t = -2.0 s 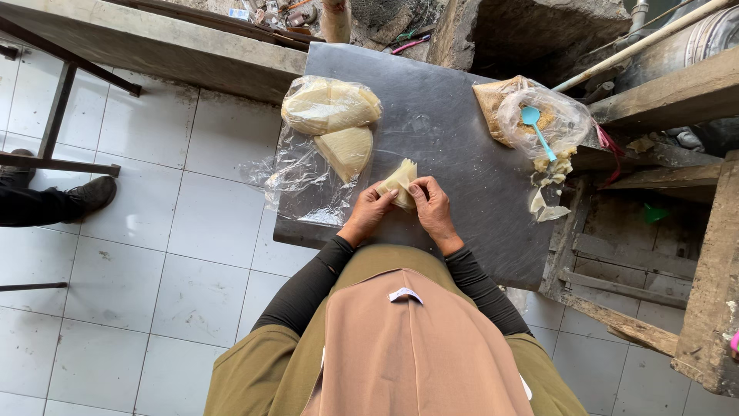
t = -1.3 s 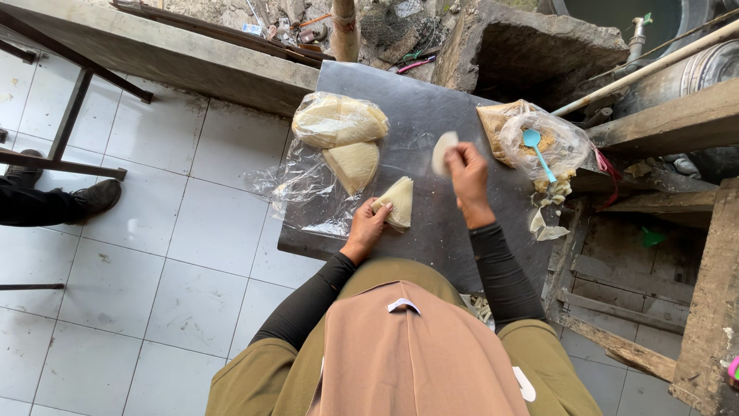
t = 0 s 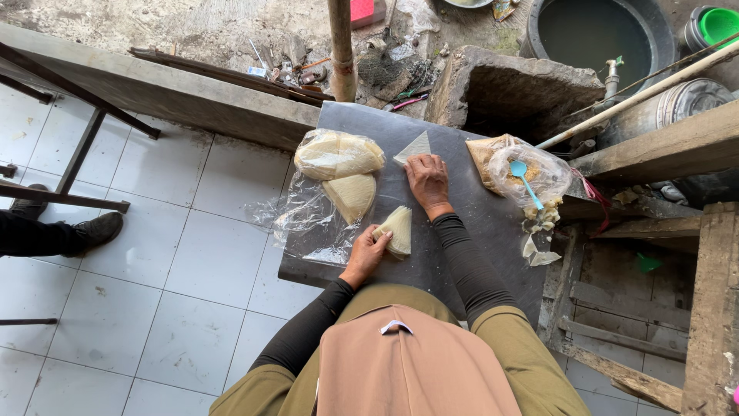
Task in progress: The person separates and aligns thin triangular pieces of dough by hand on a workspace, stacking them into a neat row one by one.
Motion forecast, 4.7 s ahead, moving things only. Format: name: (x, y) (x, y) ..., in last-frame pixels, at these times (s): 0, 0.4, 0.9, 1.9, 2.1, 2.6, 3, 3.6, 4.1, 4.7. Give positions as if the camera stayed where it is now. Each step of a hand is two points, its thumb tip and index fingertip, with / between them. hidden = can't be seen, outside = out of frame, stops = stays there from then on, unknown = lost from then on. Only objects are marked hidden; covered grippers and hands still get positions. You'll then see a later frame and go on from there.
thin triangular dough sheet: hidden hidden hidden (418, 158) (417, 157) (416, 159) (420, 185) (419, 187) (459, 169) (421, 158)
right hand: (407, 166)/(409, 159) (404, 223)/(405, 215) (393, 249)/(397, 238) (418, 168)/(417, 165) (415, 171)/(414, 167) (408, 175)/(410, 169) (426, 188)/(426, 182) (417, 204)/(417, 200) (468, 161)/(468, 164) (418, 177)/(415, 170)

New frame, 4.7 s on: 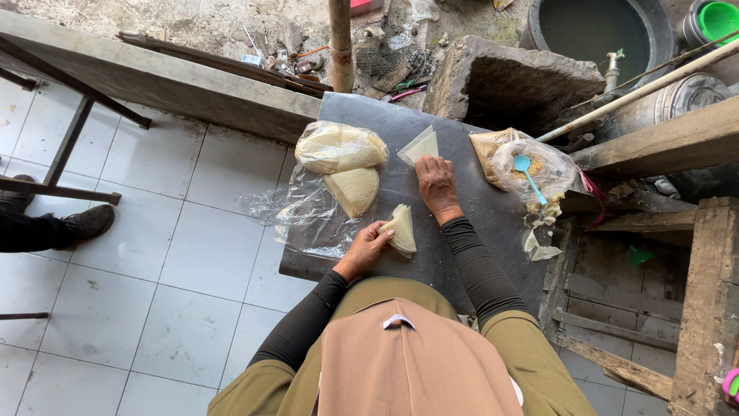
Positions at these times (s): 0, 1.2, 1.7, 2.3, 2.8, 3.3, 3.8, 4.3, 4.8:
thin triangular dough sheet: hidden hidden hidden hidden (435, 195) (422, 155) (420, 156) (417, 162) (417, 167)
right hand: (420, 169)/(418, 162) (416, 172)/(413, 164) (420, 174)/(418, 166) (396, 249)/(400, 230) (444, 189)/(444, 187) (420, 169)/(418, 162) (413, 173)/(410, 167) (410, 175)/(415, 166) (400, 248)/(405, 229)

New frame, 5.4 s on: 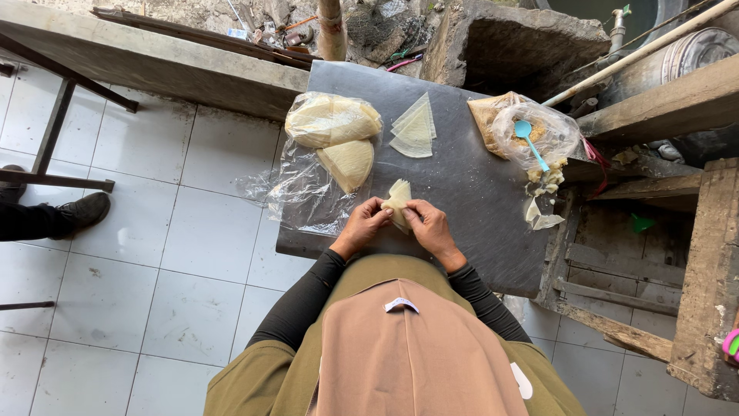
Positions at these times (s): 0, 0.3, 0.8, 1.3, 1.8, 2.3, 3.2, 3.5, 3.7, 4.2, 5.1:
thin triangular dough sheet: hidden hidden hidden (409, 206) (427, 131) (413, 135) (411, 145) (411, 145) (411, 145) (411, 145) hidden
thin triangular dough sheet: hidden hidden hidden hidden hidden hidden hidden hidden hidden (426, 183) (413, 145)
right hand: (406, 210)/(406, 204) (416, 198)/(414, 194) (404, 210)/(400, 204) (416, 200)/(420, 190) (431, 139)/(433, 128) (411, 156)/(407, 149) (437, 161)/(436, 155) (395, 214)/(400, 198) (398, 207)/(400, 199) (434, 183)/(433, 180) (413, 157)/(409, 151)

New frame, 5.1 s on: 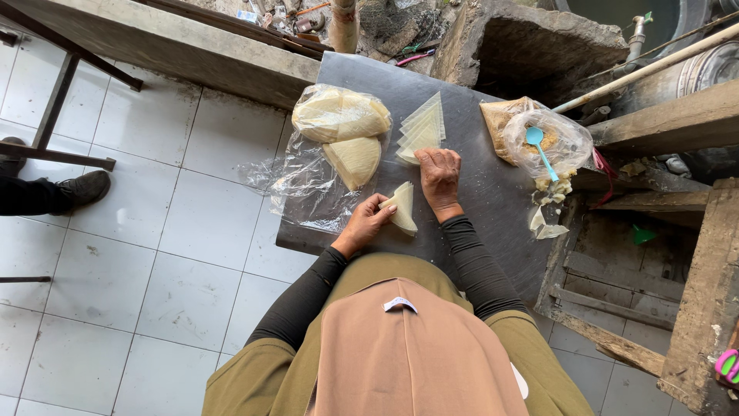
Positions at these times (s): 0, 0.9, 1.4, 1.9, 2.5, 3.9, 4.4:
thin triangular dough sheet: hidden hidden hidden (410, 206) (419, 149) (417, 160) (417, 160)
right hand: (421, 158)/(417, 152) (421, 177)/(423, 171) (404, 217)/(405, 208) (416, 205)/(415, 203) (423, 156)/(419, 148) (415, 177)/(416, 167) (401, 217)/(403, 203)

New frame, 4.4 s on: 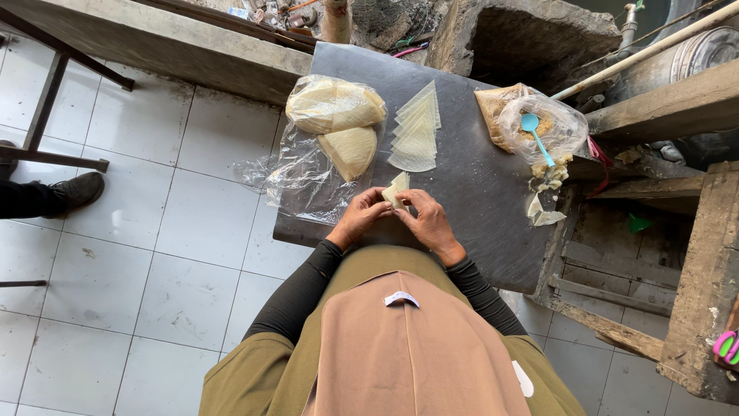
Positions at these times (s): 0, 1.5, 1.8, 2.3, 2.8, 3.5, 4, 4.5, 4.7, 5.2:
thin triangular dough sheet: hidden hidden hidden hidden hidden (420, 189) (415, 147) (413, 149) (414, 150) (413, 158)
right hand: (397, 209)/(399, 195) (403, 203)/(401, 201) (397, 208)/(400, 205) (403, 202)/(403, 202) (404, 200)/(403, 200) (428, 186)/(429, 183) (417, 154)/(414, 146) (412, 163)/(410, 153) (406, 166)/(408, 158) (395, 222)/(397, 203)

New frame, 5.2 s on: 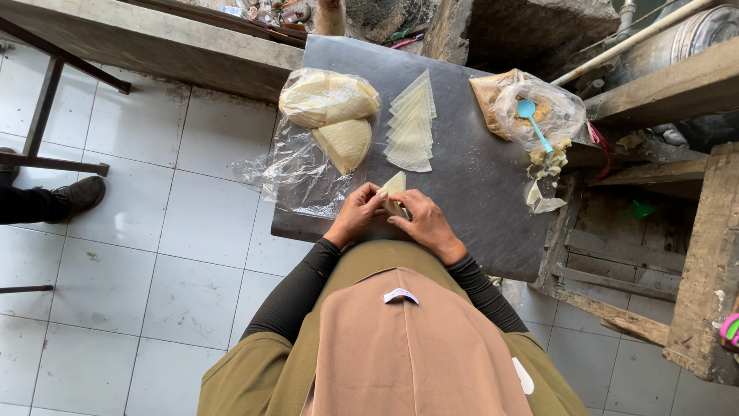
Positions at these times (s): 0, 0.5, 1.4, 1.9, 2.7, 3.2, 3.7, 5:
stack of triangular dough sheets: (394, 192) (393, 190) (393, 200) (393, 202) (392, 199) (391, 209) stops
thin triangular dough sheet: hidden hidden hidden hidden hidden (427, 171) (409, 161) (406, 167)
left hand: (383, 193)/(385, 197) (388, 201)/(385, 198) (383, 200)/(380, 200) (383, 201)/(381, 200) (384, 201)/(384, 199) (384, 209)/(382, 209) (384, 206)/(382, 207) (384, 202)/(384, 203)
right hand: (392, 218)/(394, 198) (393, 210)/(394, 199) (418, 152)/(414, 144) (407, 171)/(401, 163) (394, 205)/(392, 194) (440, 171)/(437, 167) (411, 174)/(406, 166) (390, 212)/(394, 196)

